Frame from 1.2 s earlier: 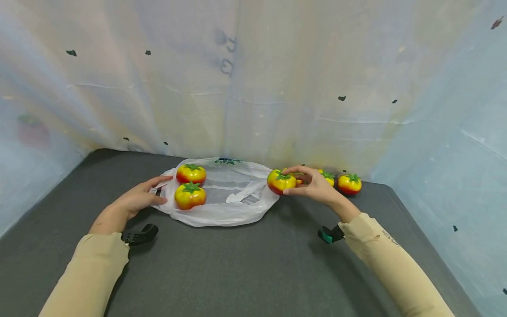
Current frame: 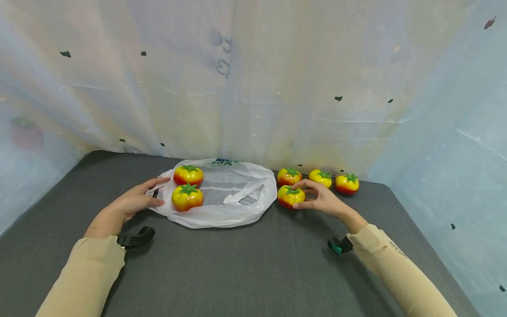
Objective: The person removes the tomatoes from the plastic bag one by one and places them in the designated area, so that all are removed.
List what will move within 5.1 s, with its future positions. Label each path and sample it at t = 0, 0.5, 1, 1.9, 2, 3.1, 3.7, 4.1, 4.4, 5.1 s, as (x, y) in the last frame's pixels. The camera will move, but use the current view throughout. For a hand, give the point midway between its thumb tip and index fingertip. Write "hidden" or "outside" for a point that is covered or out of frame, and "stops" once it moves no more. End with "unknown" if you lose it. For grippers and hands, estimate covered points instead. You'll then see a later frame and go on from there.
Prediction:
right hand: (291, 198) (290, 201) (290, 198) (295, 191) (295, 188) (278, 174) (252, 175) (240, 175) (228, 175) (201, 182)

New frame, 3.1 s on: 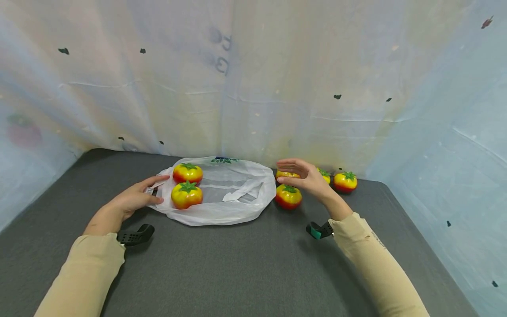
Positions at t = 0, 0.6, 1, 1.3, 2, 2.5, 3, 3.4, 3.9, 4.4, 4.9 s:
red and yellow tomato: (187, 195) (187, 195) (187, 195) (187, 195) (187, 195) (187, 195) (186, 196) (185, 197) (187, 192) (193, 187) (206, 186)
right hand: (277, 172) (251, 173) (240, 174) (228, 174) (201, 180) (186, 189) (181, 193) (179, 196) (182, 190) (190, 185) (204, 183)

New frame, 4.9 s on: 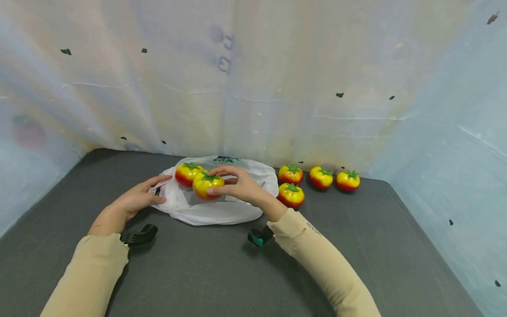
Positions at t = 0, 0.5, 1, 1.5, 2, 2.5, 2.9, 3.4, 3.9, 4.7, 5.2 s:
red and yellow tomato: (208, 186) (221, 186) (233, 186) (247, 187) (260, 187) (275, 184) (291, 181) (307, 178) (318, 181) (322, 196) (323, 199)
right hand: (206, 183) (219, 183) (232, 184) (246, 186) (260, 186) (275, 184) (291, 179) (307, 176) (316, 179) (319, 193) (320, 196)

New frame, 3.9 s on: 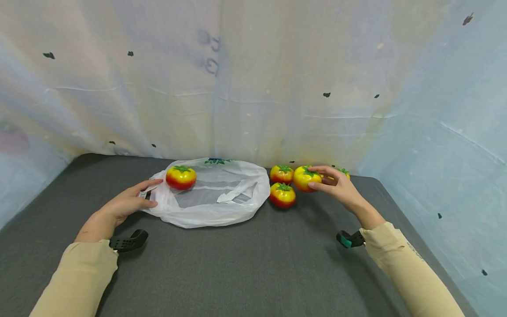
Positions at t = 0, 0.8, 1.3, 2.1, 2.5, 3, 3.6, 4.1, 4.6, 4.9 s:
red and yellow tomato: (307, 179) (312, 194) stops
right hand: (307, 177) (310, 192) (311, 195) (314, 182) (304, 173) (281, 168) (256, 166) (240, 165) (225, 165) (218, 165)

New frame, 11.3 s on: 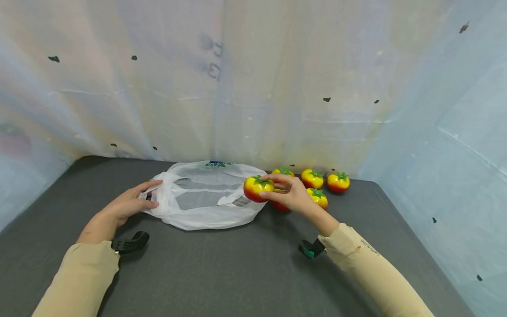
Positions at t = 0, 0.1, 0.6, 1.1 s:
red and yellow tomato: (258, 188) (262, 189) (279, 186) (296, 178)
right hand: (260, 188) (263, 188) (278, 186) (297, 178)

